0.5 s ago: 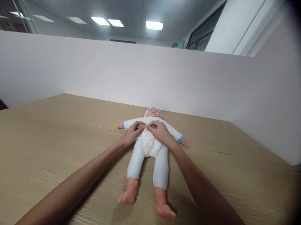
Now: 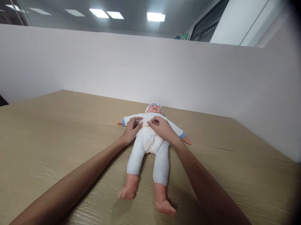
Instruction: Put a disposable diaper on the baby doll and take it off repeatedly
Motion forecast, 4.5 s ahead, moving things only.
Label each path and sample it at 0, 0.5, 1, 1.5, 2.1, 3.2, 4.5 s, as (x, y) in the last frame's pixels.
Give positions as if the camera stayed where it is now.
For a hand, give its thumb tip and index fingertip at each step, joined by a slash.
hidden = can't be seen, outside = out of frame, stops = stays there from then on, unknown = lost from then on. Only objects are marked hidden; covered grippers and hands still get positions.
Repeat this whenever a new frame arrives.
left hand: (143, 122)/(143, 119) (137, 120)/(138, 119) (145, 151)/(140, 149) (149, 150)/(143, 151) (148, 150)/(142, 146) (149, 151)/(146, 146) (133, 136)/(136, 134)
right hand: (148, 122)/(151, 124) (157, 121)/(156, 117) (158, 157)/(157, 159) (154, 153)/(157, 157) (154, 154)/(159, 149) (155, 153)/(157, 155) (177, 144)/(177, 145)

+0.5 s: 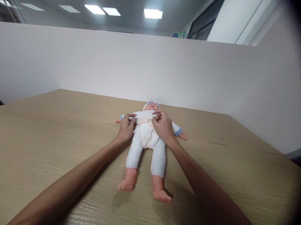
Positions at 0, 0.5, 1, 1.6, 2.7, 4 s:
left hand: (136, 118)/(137, 116) (143, 146)/(139, 145) (147, 145)/(141, 146) (146, 146)/(140, 142) (147, 146)/(144, 142) (132, 132)/(135, 131)
right hand: (154, 117)/(153, 114) (155, 152)/(154, 154) (152, 148)/(155, 152) (152, 149)/(157, 144) (153, 148)/(155, 150) (173, 140)/(174, 140)

